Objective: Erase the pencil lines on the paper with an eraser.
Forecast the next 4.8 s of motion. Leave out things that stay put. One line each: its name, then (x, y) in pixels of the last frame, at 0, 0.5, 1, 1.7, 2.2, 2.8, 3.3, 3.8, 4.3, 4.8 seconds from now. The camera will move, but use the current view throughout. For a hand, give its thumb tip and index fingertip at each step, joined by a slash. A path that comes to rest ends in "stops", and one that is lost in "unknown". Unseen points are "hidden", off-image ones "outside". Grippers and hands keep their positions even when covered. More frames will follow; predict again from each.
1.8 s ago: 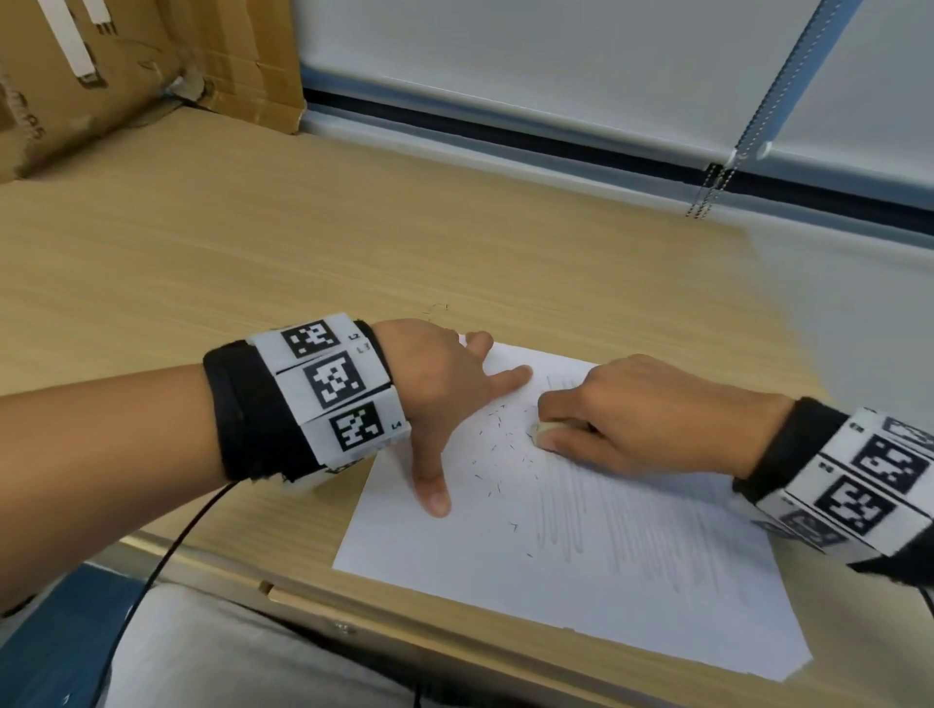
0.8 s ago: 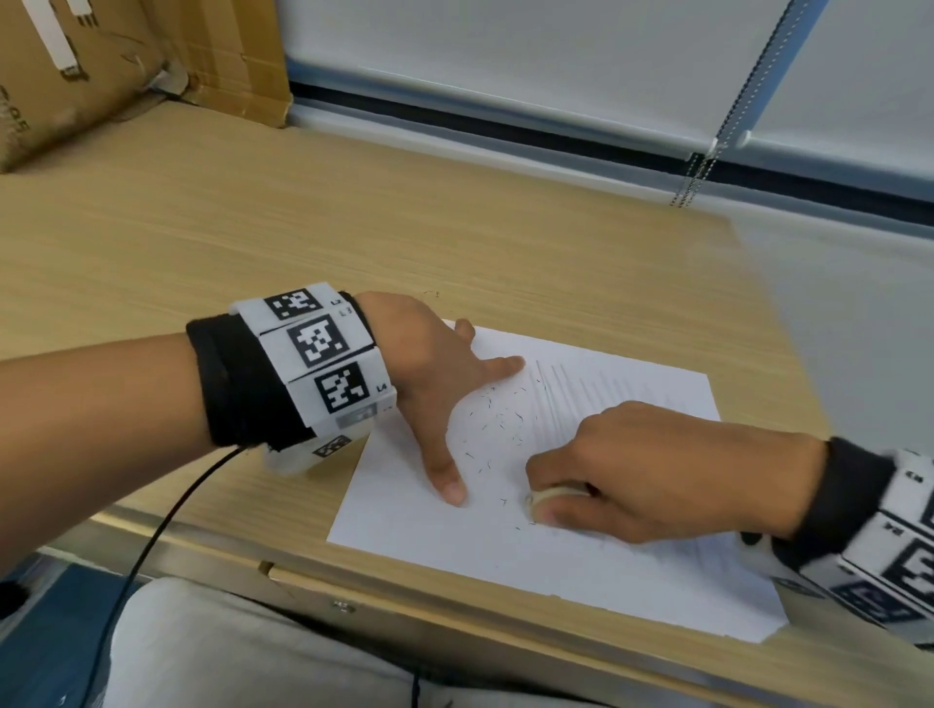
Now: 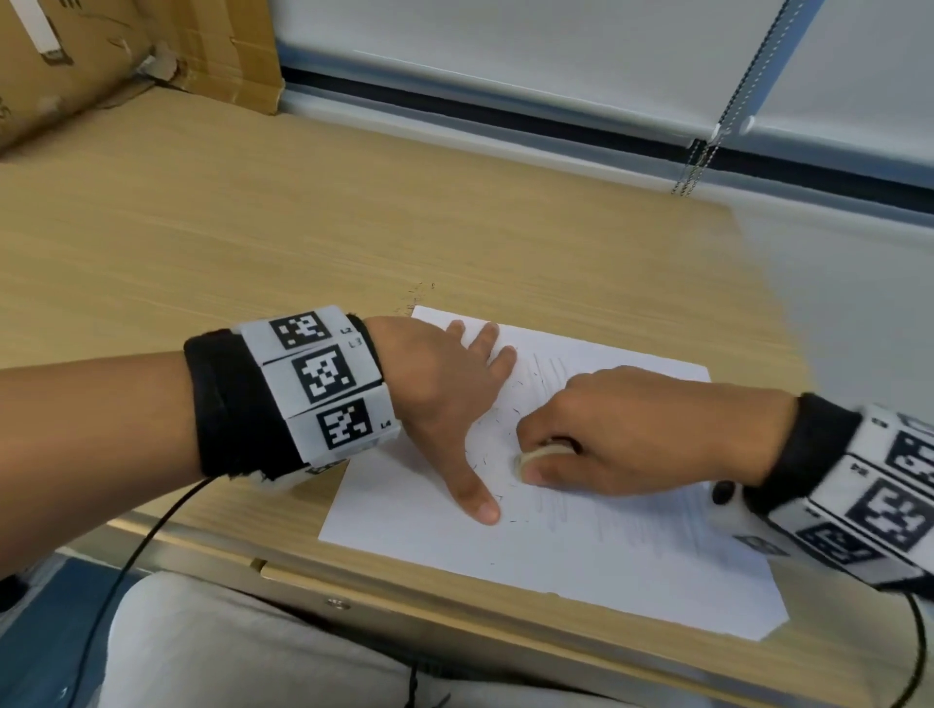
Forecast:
small white eraser: (541, 455) (543, 396) (558, 406) (538, 334) (548, 407) (551, 439) (565, 484) (578, 517) (559, 408) (579, 481)
right hand: (518, 468)/(562, 467) (523, 404)/(569, 412) (538, 414)/(575, 418) (514, 346)/(550, 357) (528, 412)/(576, 417) (529, 448)/(577, 449) (535, 500)/(581, 494) (560, 524)/(598, 514) (537, 418)/(581, 426) (556, 486)/(598, 485)

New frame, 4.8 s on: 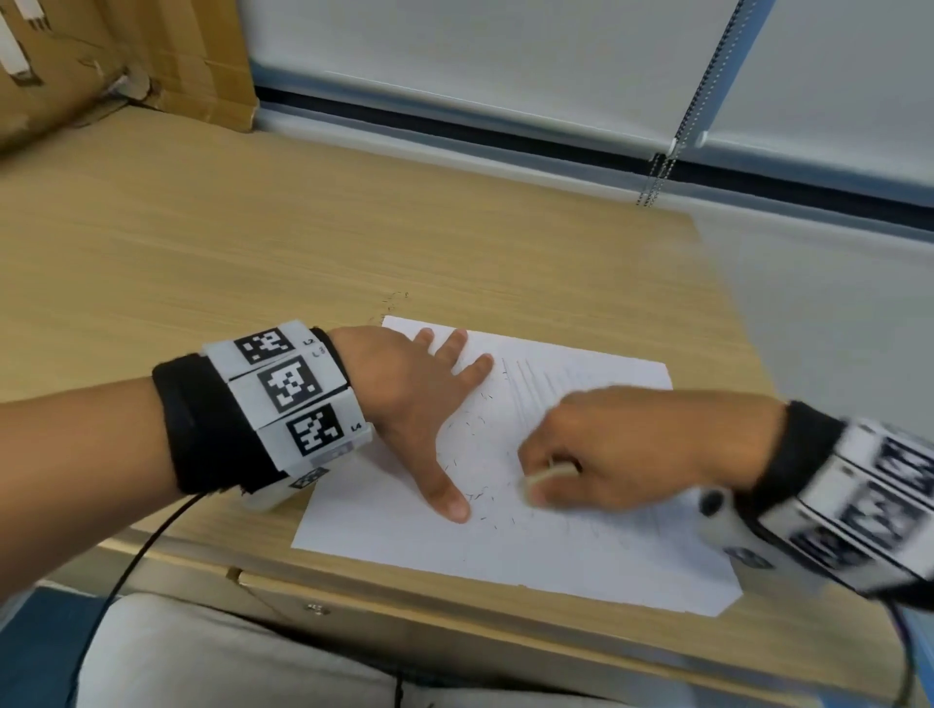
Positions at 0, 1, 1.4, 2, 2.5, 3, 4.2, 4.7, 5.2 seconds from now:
small white eraser: (544, 476) (664, 568) (663, 559) (675, 565) (677, 566) (682, 563) (670, 558) (679, 480) (527, 353)
left hand: (457, 523)/(486, 352) (466, 509)/(498, 345) (527, 608)/(585, 440) (578, 621)/(617, 481) (583, 469)/(566, 377) (510, 491)/(518, 381) (447, 411)/(429, 330) (491, 444)/(486, 355) (477, 455)/(505, 337)
right hand: (523, 482)/(563, 480) (632, 571)/(657, 606) (650, 567)/(625, 529) (661, 570)/(635, 532) (674, 571)/(634, 533) (678, 572)/(636, 513) (658, 562)/(625, 524) (647, 488)/(681, 509) (517, 351)/(547, 359)

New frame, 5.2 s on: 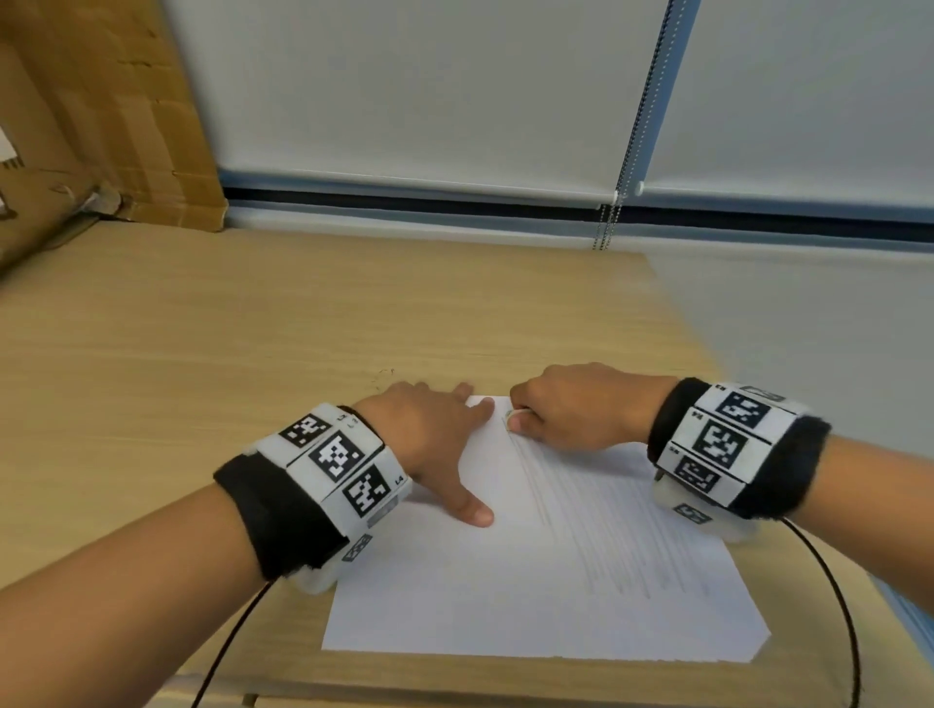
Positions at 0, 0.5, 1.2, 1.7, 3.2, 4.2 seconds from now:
small white eraser: (515, 415) (504, 401) (500, 402) (514, 427) (545, 491) (545, 492)
left hand: (483, 526)/(492, 400) (483, 524)/(492, 396) (480, 523)/(490, 396) (479, 524)/(490, 398) (521, 561)/(516, 428) (504, 599)/(495, 425)
right hand: (506, 414)/(535, 417) (496, 408)/(530, 412) (495, 408)/(518, 406) (511, 429)/(540, 424) (541, 500)/(570, 494) (543, 498)/(577, 485)

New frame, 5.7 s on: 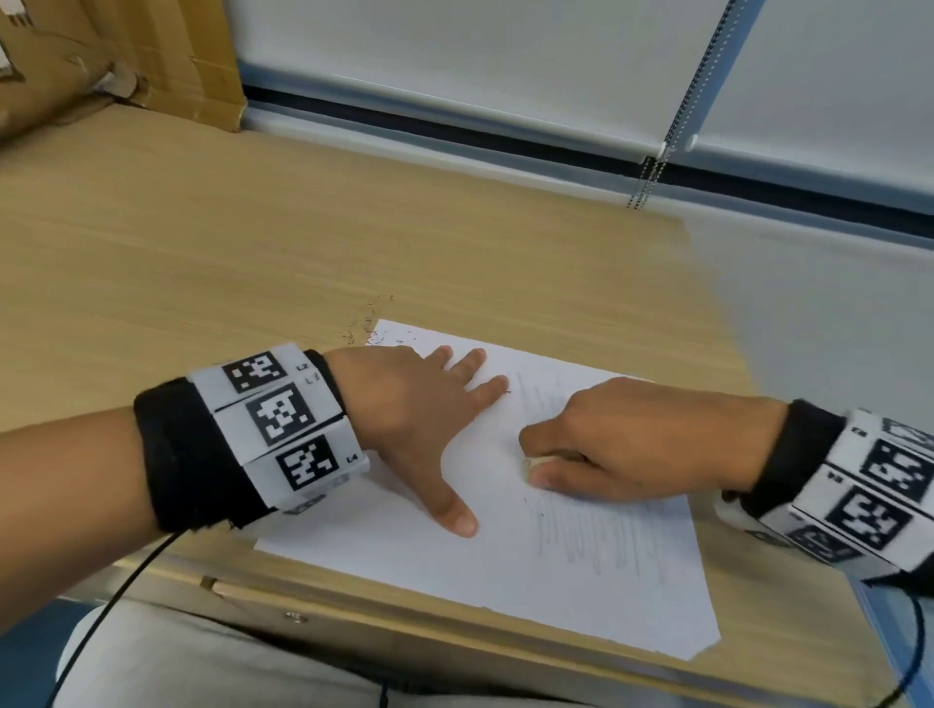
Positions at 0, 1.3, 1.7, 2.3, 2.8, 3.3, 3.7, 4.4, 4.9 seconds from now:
small white eraser: (536, 463) (520, 381) (531, 362) (532, 386) (534, 387) (535, 369) (539, 367) (562, 487) (569, 484)
left hand: (465, 534)/(505, 375) (465, 532)/(489, 364) (466, 529)/(490, 363) (466, 533)/(488, 364) (464, 533)/(495, 369) (463, 530)/(499, 367) (461, 532)/(503, 370) (461, 530)/(529, 386) (463, 557)/(533, 392)
right hand: (530, 468)/(571, 464) (509, 388)/(548, 395) (506, 374)/(546, 384) (510, 394)/(554, 396) (514, 403)/(561, 403) (513, 377)/(550, 387) (514, 375)/(549, 390) (541, 493)/(584, 494) (547, 495)/(589, 495)

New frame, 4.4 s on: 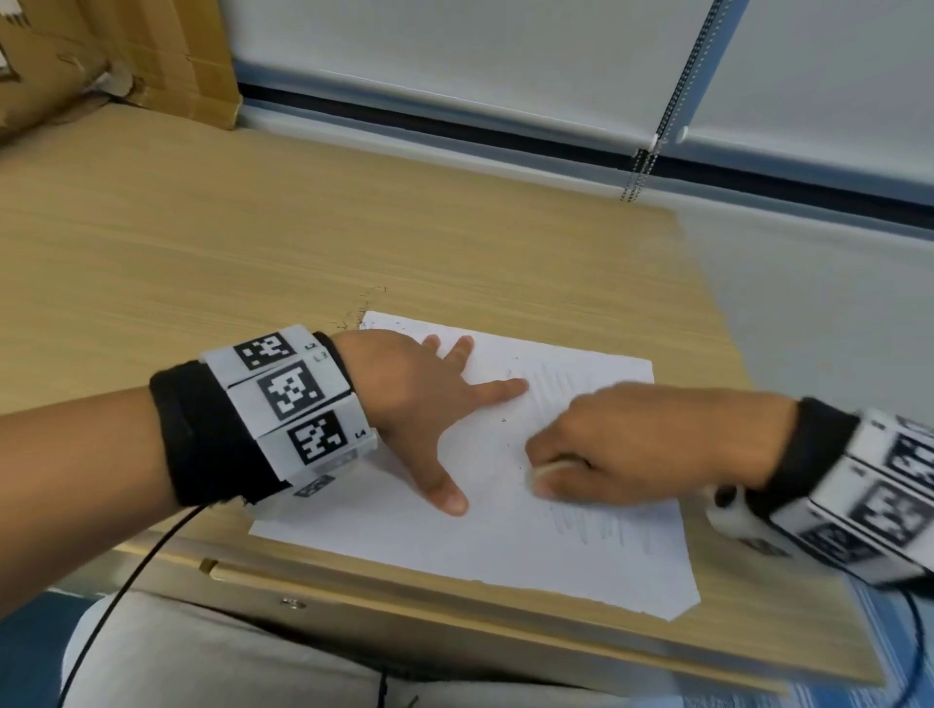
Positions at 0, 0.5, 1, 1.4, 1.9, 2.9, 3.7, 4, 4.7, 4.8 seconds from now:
small white eraser: (552, 469) (558, 466) (561, 515) (525, 488) (506, 425) (530, 359) (534, 384) (536, 393) (562, 513) (538, 433)
left hand: (454, 512)/(521, 374) (456, 538)/(525, 380) (454, 538)/(505, 360) (457, 536)/(495, 359) (459, 532)/(487, 356) (505, 476)/(503, 347) (507, 476)/(531, 351) (511, 479)/(529, 352) (505, 502)/(528, 348) (503, 505)/(527, 351)
right hand: (531, 474)/(573, 476) (537, 477)/(578, 477) (538, 527)/(584, 516) (507, 492)/(548, 486) (491, 431)/(533, 434) (521, 368)/(553, 373) (526, 390)/(529, 398) (531, 399)/(558, 403) (555, 519)/(591, 503) (532, 437)/(563, 429)

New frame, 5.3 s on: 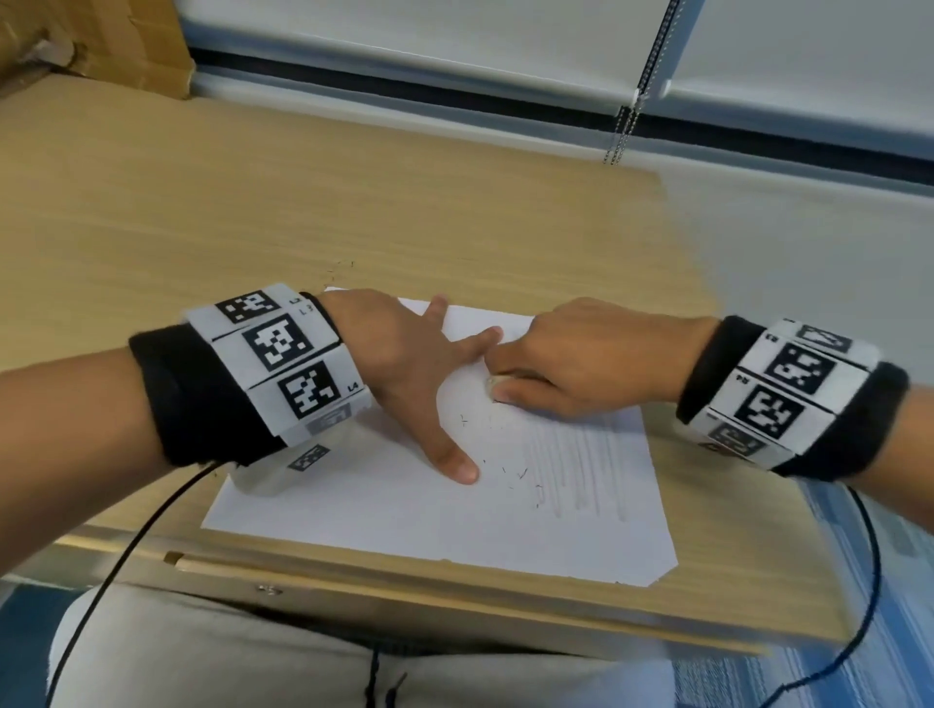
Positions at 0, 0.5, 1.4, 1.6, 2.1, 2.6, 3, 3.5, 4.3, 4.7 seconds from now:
small white eraser: (496, 382) (518, 409) (501, 337) (522, 396) (516, 345) (512, 341) (549, 439) (609, 522) (617, 533) (619, 533)
left hand: (475, 481)/(502, 320) (476, 480)/(501, 319) (478, 481)/(498, 316) (476, 481)/(496, 318) (475, 481)/(498, 318) (475, 477)/(499, 317) (474, 481)/(494, 318) (474, 482)/(495, 323) (477, 564)/(522, 413) (466, 527)/(506, 385)
right hand: (494, 383)/(526, 378) (516, 407)/(551, 404) (500, 339)/(511, 345) (518, 392)/(551, 389) (512, 353)/(538, 355) (506, 345)/(533, 346) (532, 440)/(577, 435) (575, 531)/(590, 521) (595, 540)/(588, 504) (590, 541)/(586, 510)

